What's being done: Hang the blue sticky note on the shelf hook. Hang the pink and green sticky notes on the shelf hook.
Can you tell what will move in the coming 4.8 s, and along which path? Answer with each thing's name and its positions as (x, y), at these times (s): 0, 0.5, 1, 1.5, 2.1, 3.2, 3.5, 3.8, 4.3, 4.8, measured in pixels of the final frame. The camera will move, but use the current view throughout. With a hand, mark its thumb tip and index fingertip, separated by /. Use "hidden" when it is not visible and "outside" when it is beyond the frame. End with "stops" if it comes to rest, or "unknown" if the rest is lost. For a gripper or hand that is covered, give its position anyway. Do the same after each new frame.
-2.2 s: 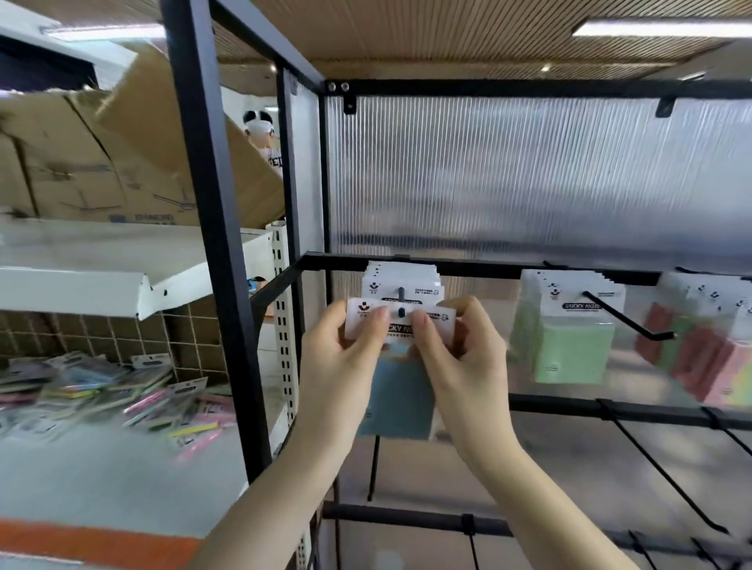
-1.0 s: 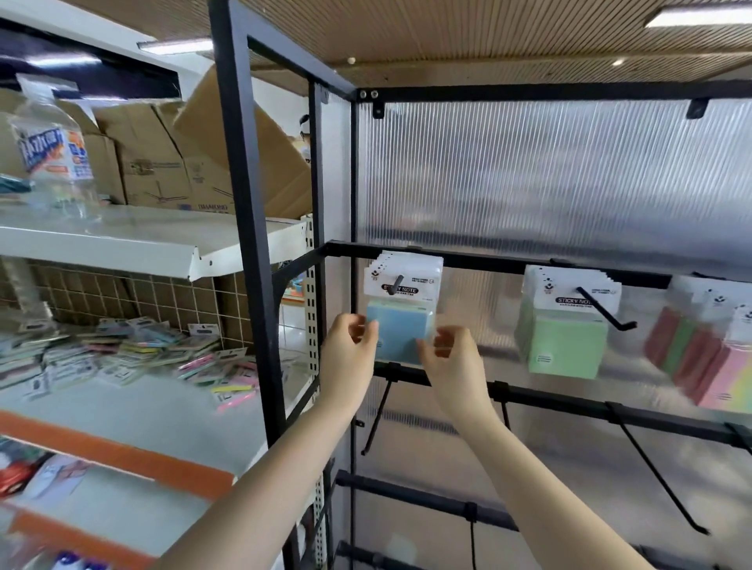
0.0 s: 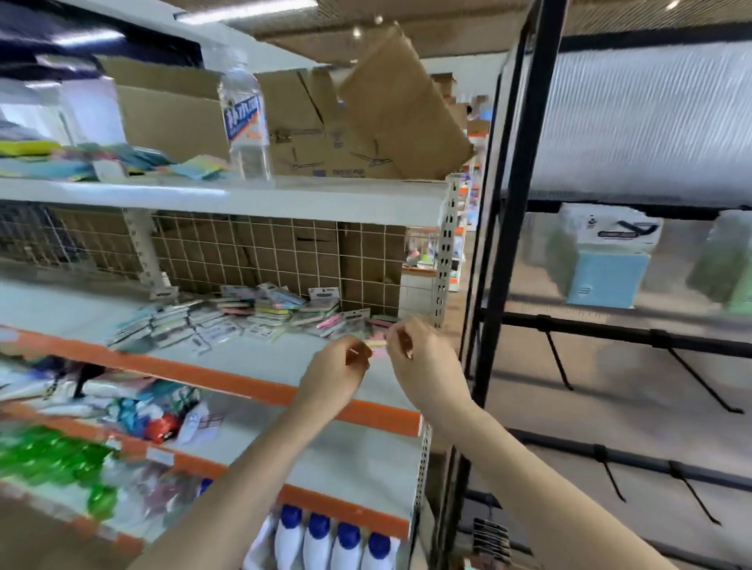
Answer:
pink sticky note pack: hidden hidden hidden hidden (300, 324) (333, 309) (393, 337) (479, 391) (656, 475) outside
green sticky note pack: hidden hidden hidden hidden (339, 333) (380, 325) (399, 352) (491, 412) outside outside
left hand: (357, 355)/(373, 354) (278, 353)/(290, 352) (301, 312)/(308, 313) (331, 330)/(332, 309) (305, 338)/(313, 328) (321, 332)/(330, 320) (376, 371)/(381, 349) (459, 413)/(452, 389) (693, 454)/(657, 438) outside
right hand: (390, 331)/(389, 338) (311, 334)/(316, 343) (341, 313)/(340, 316) (337, 340)/(352, 320) (338, 343)/(341, 334) (384, 343)/(395, 335) (410, 346)/(419, 340) (492, 397)/(506, 385) (741, 499)/outside outside

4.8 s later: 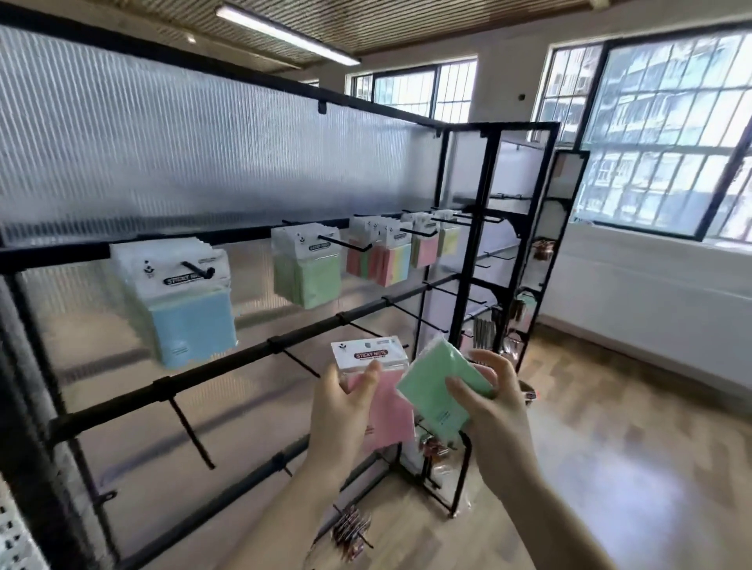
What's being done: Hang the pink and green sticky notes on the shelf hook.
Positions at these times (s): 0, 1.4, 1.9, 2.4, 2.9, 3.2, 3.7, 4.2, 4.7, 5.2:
pink sticky note pack: (378, 394) (392, 308) (399, 310) (384, 306) (354, 312) (338, 298) (373, 336) (467, 309) (492, 247) (481, 240)
green sticky note pack: (442, 388) (411, 260) (390, 279) (382, 278) (356, 279) (328, 268) (321, 274) stops
left hand: (380, 360)/(367, 362) (374, 267)/(378, 274) (391, 267)/(377, 268) (373, 251)/(358, 269) (337, 262)/(332, 269) (319, 250)/(300, 253) (344, 303)/(341, 317) (447, 277)/(453, 294) (485, 220)/(481, 227) (477, 221)/(484, 224)
right hand: (447, 381)/(463, 357) (420, 251)/(422, 236) (406, 277)/(396, 265) (373, 238)/(382, 267) (352, 241)/(355, 257) (333, 245)/(343, 242) (375, 284)/(374, 297) (459, 283)/(460, 296) (486, 225)/(488, 230) (476, 220)/(471, 230)

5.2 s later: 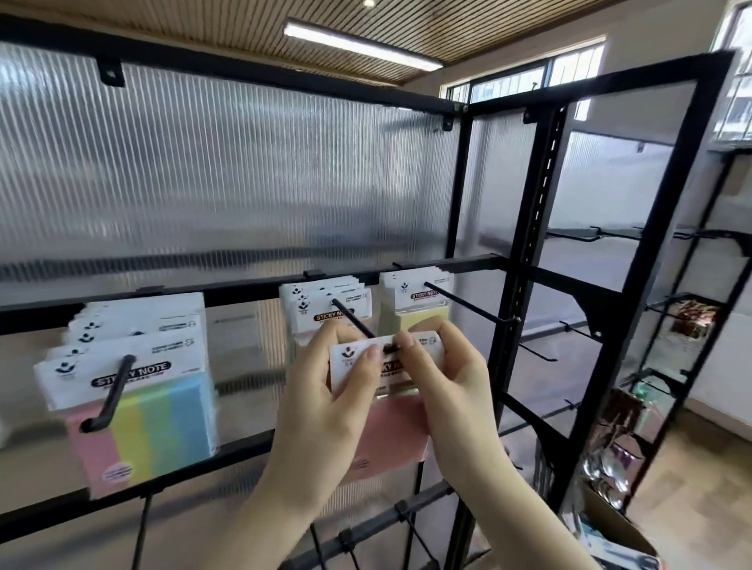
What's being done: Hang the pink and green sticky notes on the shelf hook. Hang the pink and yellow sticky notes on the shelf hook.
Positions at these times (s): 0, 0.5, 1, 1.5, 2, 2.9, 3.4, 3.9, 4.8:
pink sticky note pack: (385, 405) (340, 351) (339, 351) (339, 351) (339, 351) hidden hidden hidden hidden
left hand: (384, 343)/(389, 363) (312, 340)/(295, 336) (288, 392)/(285, 388) outside outside unknown
right hand: (396, 333)/(394, 353) (351, 334)/(374, 304) (352, 374)/(363, 357) (345, 499)/(345, 540) outside unknown

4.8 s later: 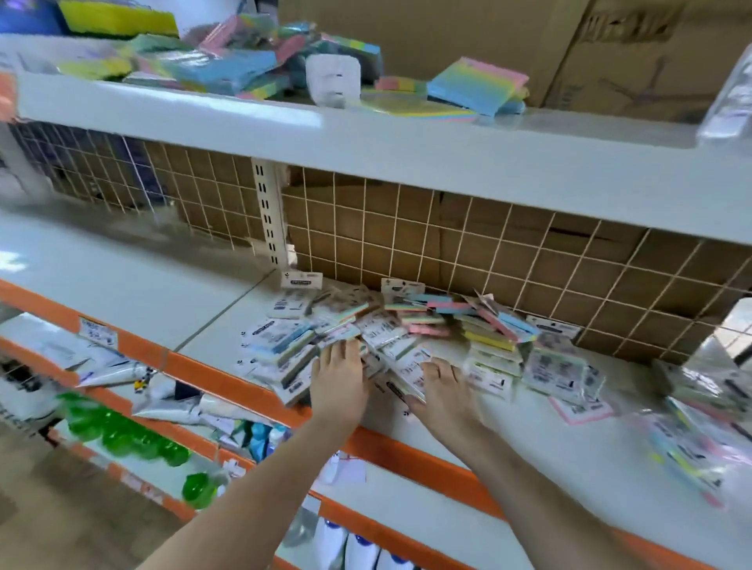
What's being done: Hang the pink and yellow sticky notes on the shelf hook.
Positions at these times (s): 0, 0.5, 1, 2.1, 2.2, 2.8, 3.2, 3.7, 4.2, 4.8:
pink sticky note pack: hidden hidden (364, 375) (381, 374) (380, 368) (451, 362) (578, 429) outside outside hidden
yellow sticky note pack: (411, 371) (411, 371) (412, 378) (432, 388) (440, 378) (533, 386) (643, 441) outside hidden hidden
left hand: (359, 369)/(353, 336) (343, 364)/(346, 337) (365, 349)/(362, 347) (362, 348)/(356, 353) (356, 346)/(351, 351) (428, 363)/(424, 336) (564, 425)/(579, 394) outside outside unknown
right hand: (403, 391)/(421, 365) (410, 384)/(426, 365) (414, 384)/(423, 369) (416, 402)/(442, 356) (431, 386)/(455, 349) (558, 385)/(573, 357) (666, 456)/(656, 423) outside unknown

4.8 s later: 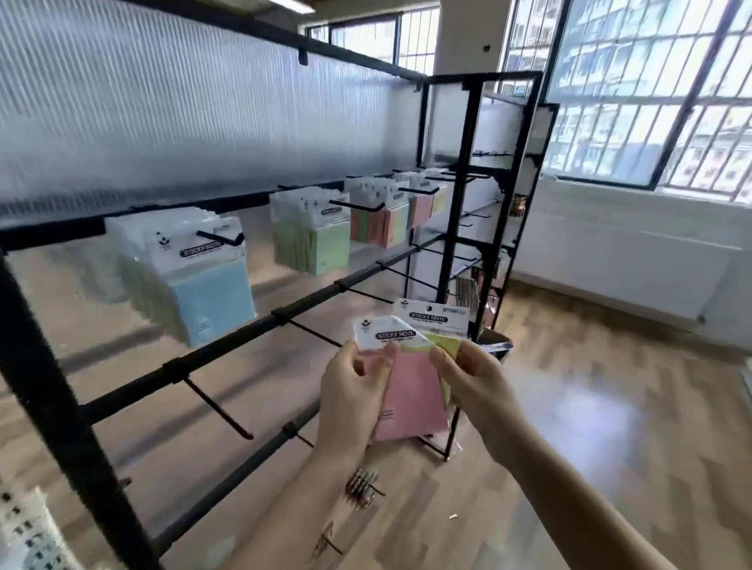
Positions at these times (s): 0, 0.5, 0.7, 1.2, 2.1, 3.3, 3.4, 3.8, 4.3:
pink sticky note pack: (403, 378) (431, 297) (446, 279) (490, 237) (467, 200) (431, 202) stops
yellow sticky note pack: (441, 343) (485, 298) (506, 286) (529, 259) (489, 214) (482, 211) (494, 207) (507, 192) (500, 190)
left hand: (402, 343)/(383, 352) (420, 263)/(418, 284) (439, 251)/(440, 268) (494, 213)/(486, 224) (472, 173)/(473, 184) (474, 195)/(472, 209) (490, 193)/(485, 199) (496, 170)/(493, 175) (493, 171)/(483, 175)
right hand: (430, 350)/(425, 357) (490, 297)/(488, 287) (512, 282)/(508, 276) (504, 227)/(501, 229) (471, 181)/(474, 198) (473, 191)/(477, 189) (483, 191)/(486, 186) (499, 171)/(505, 167) (490, 172)/(497, 168)

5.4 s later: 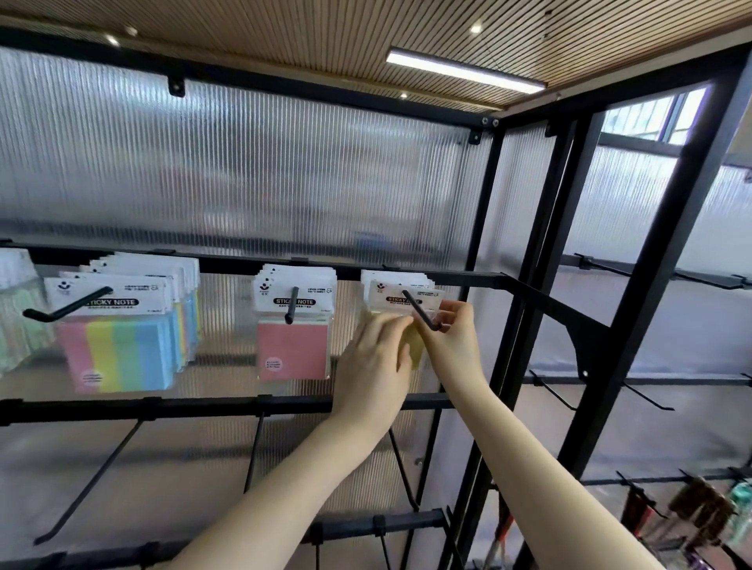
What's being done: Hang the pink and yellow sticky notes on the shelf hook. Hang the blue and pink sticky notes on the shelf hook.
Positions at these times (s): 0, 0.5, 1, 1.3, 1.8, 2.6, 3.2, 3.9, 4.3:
left hand: (404, 346)/(409, 317) (393, 372)/(399, 340) (265, 471)/(272, 458) (24, 551)/(49, 525) outside unknown
right hand: (411, 309)/(435, 302) (423, 357)/(426, 375) (328, 426)/(320, 423) (107, 471)/(113, 469) outside unknown

